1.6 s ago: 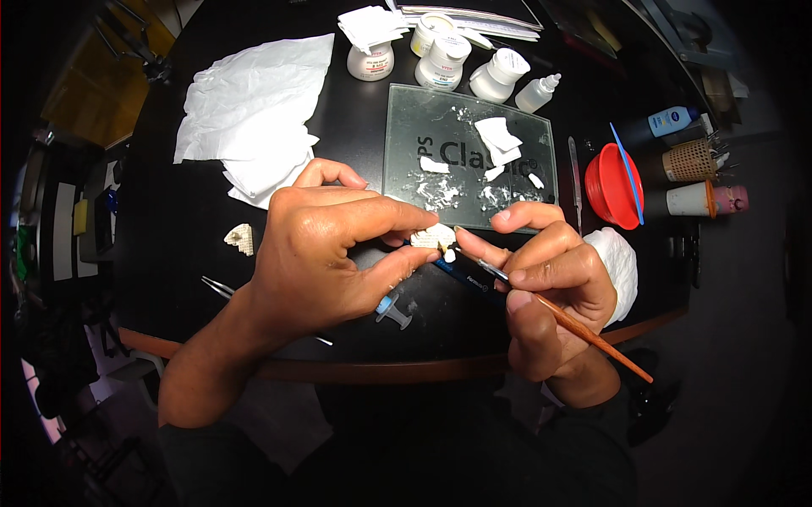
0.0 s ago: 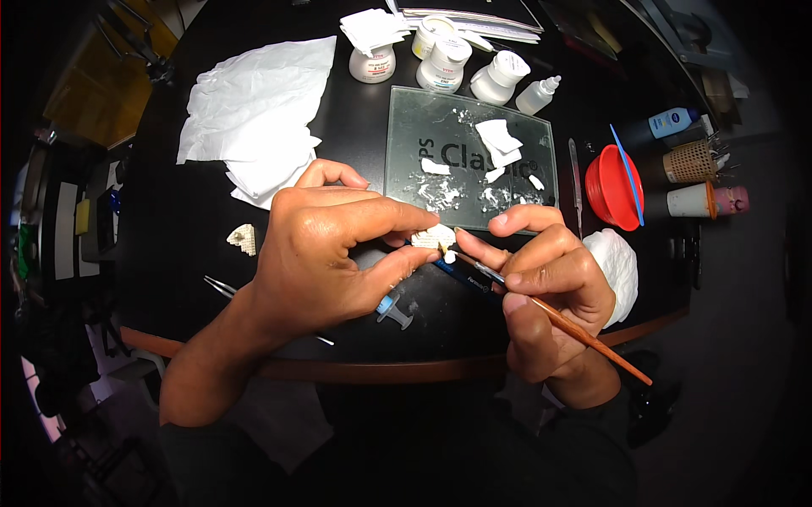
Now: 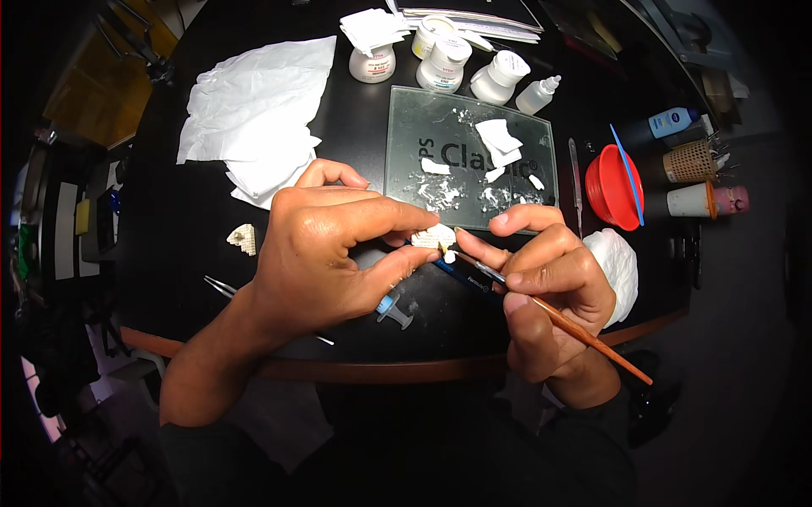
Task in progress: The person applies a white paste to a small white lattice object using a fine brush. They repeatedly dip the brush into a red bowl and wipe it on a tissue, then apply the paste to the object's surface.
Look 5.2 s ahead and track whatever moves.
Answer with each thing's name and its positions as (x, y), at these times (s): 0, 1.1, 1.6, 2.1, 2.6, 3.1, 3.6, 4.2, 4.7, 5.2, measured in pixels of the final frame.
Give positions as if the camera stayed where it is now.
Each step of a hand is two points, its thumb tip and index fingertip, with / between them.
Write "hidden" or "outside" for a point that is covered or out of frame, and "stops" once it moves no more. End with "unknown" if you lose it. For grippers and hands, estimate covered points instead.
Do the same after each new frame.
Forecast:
fine brush with orange wooden handle: (551, 311) (557, 314) (562, 316) (560, 312) (561, 292) (562, 294) (564, 296) (565, 299) (571, 295) (562, 311)
white lattice block with a dental crown on a pin: (433, 237) (435, 241) (436, 250) (433, 255) (429, 262) (429, 263) (429, 262) (428, 263) (429, 253) (441, 241)
left hand: (421, 257)/(425, 224) (419, 257)/(428, 232) (413, 260)/(421, 246) (412, 264)/(427, 247) (408, 272)/(429, 251) (409, 275)/(431, 252) (408, 270)/(428, 252) (409, 272)/(429, 251) (411, 266)/(426, 236) (433, 267)/(437, 225)
right hand: (510, 288)/(511, 285) (521, 301)/(517, 289) (522, 291)/(521, 290) (519, 286)/(515, 292) (517, 280)/(508, 283) (518, 280)/(507, 283) (518, 280)/(511, 284) (522, 282)/(514, 285) (526, 279)/(519, 279) (515, 286)/(531, 283)

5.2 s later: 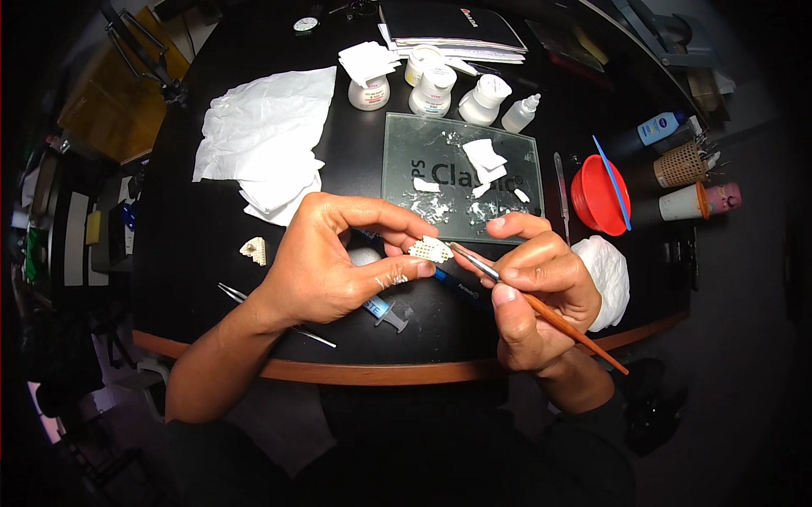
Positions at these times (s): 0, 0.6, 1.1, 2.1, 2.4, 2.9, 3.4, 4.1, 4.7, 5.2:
fine brush with orange wooden handle: (539, 307) (534, 313) (547, 308) (552, 290) (551, 292) (551, 292) (534, 324) (533, 329) (533, 333) (545, 317)
white lattice block with a dental crown on a pin: (430, 250) (429, 251) (431, 260) (433, 278) (434, 279) (434, 279) (436, 255) (437, 262) stops
left hand: (423, 273)/(427, 236) (421, 271)/(426, 237) (425, 286)/(435, 247) (425, 299)/(445, 266) (424, 303)/(444, 269) (429, 302)/(444, 269) (427, 279)/(440, 239) (429, 276)/(438, 245) (428, 290)/(436, 247) (432, 287)/(431, 259)
right hand: (495, 286)/(509, 282) (485, 287)/(498, 286) (508, 290)/(515, 281) (513, 287)/(508, 281) (513, 288)/(508, 282) (515, 288)/(509, 279) (489, 294)/(507, 294) (482, 298)/(503, 300) (486, 303)/(507, 301) (504, 295)/(526, 289)

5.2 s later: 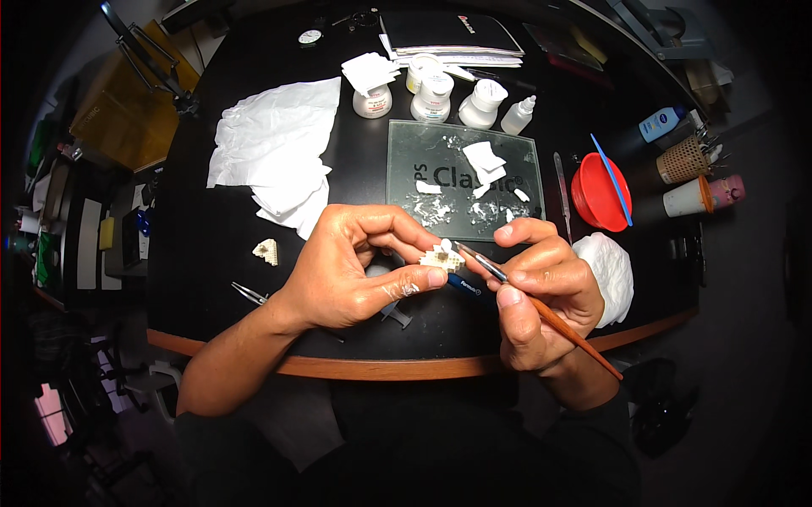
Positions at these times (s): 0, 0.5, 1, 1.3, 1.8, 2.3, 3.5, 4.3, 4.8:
fine brush with orange wooden handle: (539, 307) (542, 303) (547, 297) (545, 298) (545, 302) (551, 297) (529, 286) (513, 199) (520, 191)
white lattice block with a dental crown on a pin: (441, 259) (442, 261) (438, 261) (437, 262) (436, 261) (437, 258) (448, 247) (421, 228) (422, 229)
small folded white tissue: (483, 162) (483, 162) (483, 162) (483, 162) (483, 162) (483, 162) (483, 162) (480, 158) (486, 144)
left hand: (433, 282)/(432, 255) (436, 287)/(434, 255) (436, 286)/(427, 258) (432, 277)/(424, 257) (425, 275)/(421, 256) (428, 275)/(425, 249) (436, 271)/(441, 230) (419, 252)/(421, 211) (417, 249)/(421, 210)
right hand: (500, 287)/(519, 279) (511, 287)/(523, 276) (519, 284)/(516, 266) (514, 282)/(517, 263) (515, 288)/(518, 274) (517, 285)/(516, 270) (456, 273)/(495, 247) (480, 173)/(499, 171) (491, 162)/(501, 168)

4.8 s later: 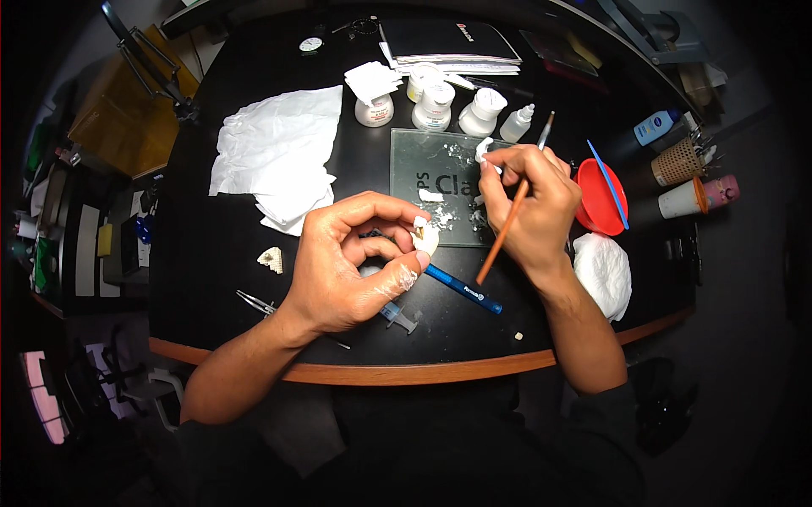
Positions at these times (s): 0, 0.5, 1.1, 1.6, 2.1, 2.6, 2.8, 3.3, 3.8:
fine brush with orange wooden handle: (519, 198) (544, 254) (537, 267) (533, 268) (531, 270) (533, 270) (538, 265) (538, 199) (524, 255)
white lattice block with a dental crown on a pin: (425, 237) (428, 238) (427, 242) (426, 243) (426, 242) (427, 241) (426, 238) (397, 206) (392, 208)
small folded white tissue: (486, 152) (467, 213) (454, 237) (450, 241) (449, 243) (450, 241) (452, 233) (505, 156) (488, 172)
left hand: (421, 257)/(424, 218) (423, 260)/(428, 222) (430, 263)/(428, 227) (424, 265)/(428, 227) (421, 266)/(428, 227) (429, 264)/(428, 226) (423, 265)/(425, 225) (391, 233)/(394, 191) (379, 233)/(390, 182)
right hand: (490, 170)/(500, 176) (473, 234)/(520, 245) (463, 251)/(510, 272) (456, 255)/(503, 274) (454, 256)/(499, 274) (454, 256)/(501, 275) (464, 245)/(506, 269) (510, 169)/(518, 170) (492, 224)/(482, 211)

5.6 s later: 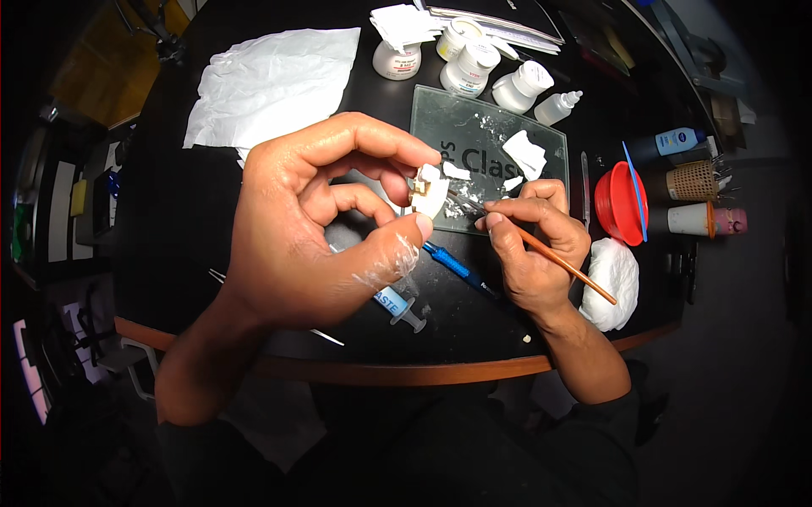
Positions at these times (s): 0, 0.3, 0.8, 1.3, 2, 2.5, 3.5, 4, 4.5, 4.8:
fine brush with orange wooden handle: (535, 243) (558, 250) (558, 312) (558, 317) (563, 313) (558, 314) (544, 326) (539, 331) stops
white lattice block with a dental crown on a pin: (430, 195) (437, 203) (472, 247) (476, 250) (476, 246) (476, 249) (477, 259) (471, 261) stops
left hand: (401, 226)/(427, 158) (415, 233)/(434, 176) (456, 265)/(476, 214) (456, 270)/(477, 216) (454, 272)/(474, 215) (457, 273)/(477, 216) (459, 281)/(481, 218) (444, 285)/(476, 227) stops
right hand: (488, 221)/(489, 210) (527, 230)/(521, 210) (524, 289)/(535, 272) (522, 297)/(548, 285) (530, 281)/(562, 284) (520, 284)/(549, 286) (507, 291)/(542, 300) (516, 310)/(541, 307) (506, 309)/(532, 312) (508, 312)/(535, 315)

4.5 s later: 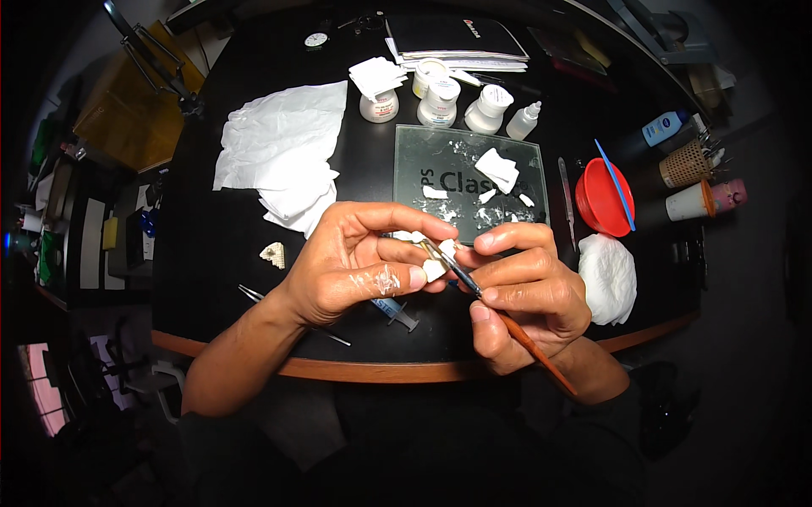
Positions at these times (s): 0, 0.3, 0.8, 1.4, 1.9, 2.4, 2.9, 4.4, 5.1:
fine brush with orange wooden handle: (500, 313) (501, 315) (501, 317) (501, 319) (494, 324) (492, 335) stops
right hand: (473, 298)/(487, 293) (474, 299)/(490, 296) (473, 299)/(488, 299) (476, 300)/(488, 302) (472, 311)/(481, 314) (460, 330)/(470, 326) stops

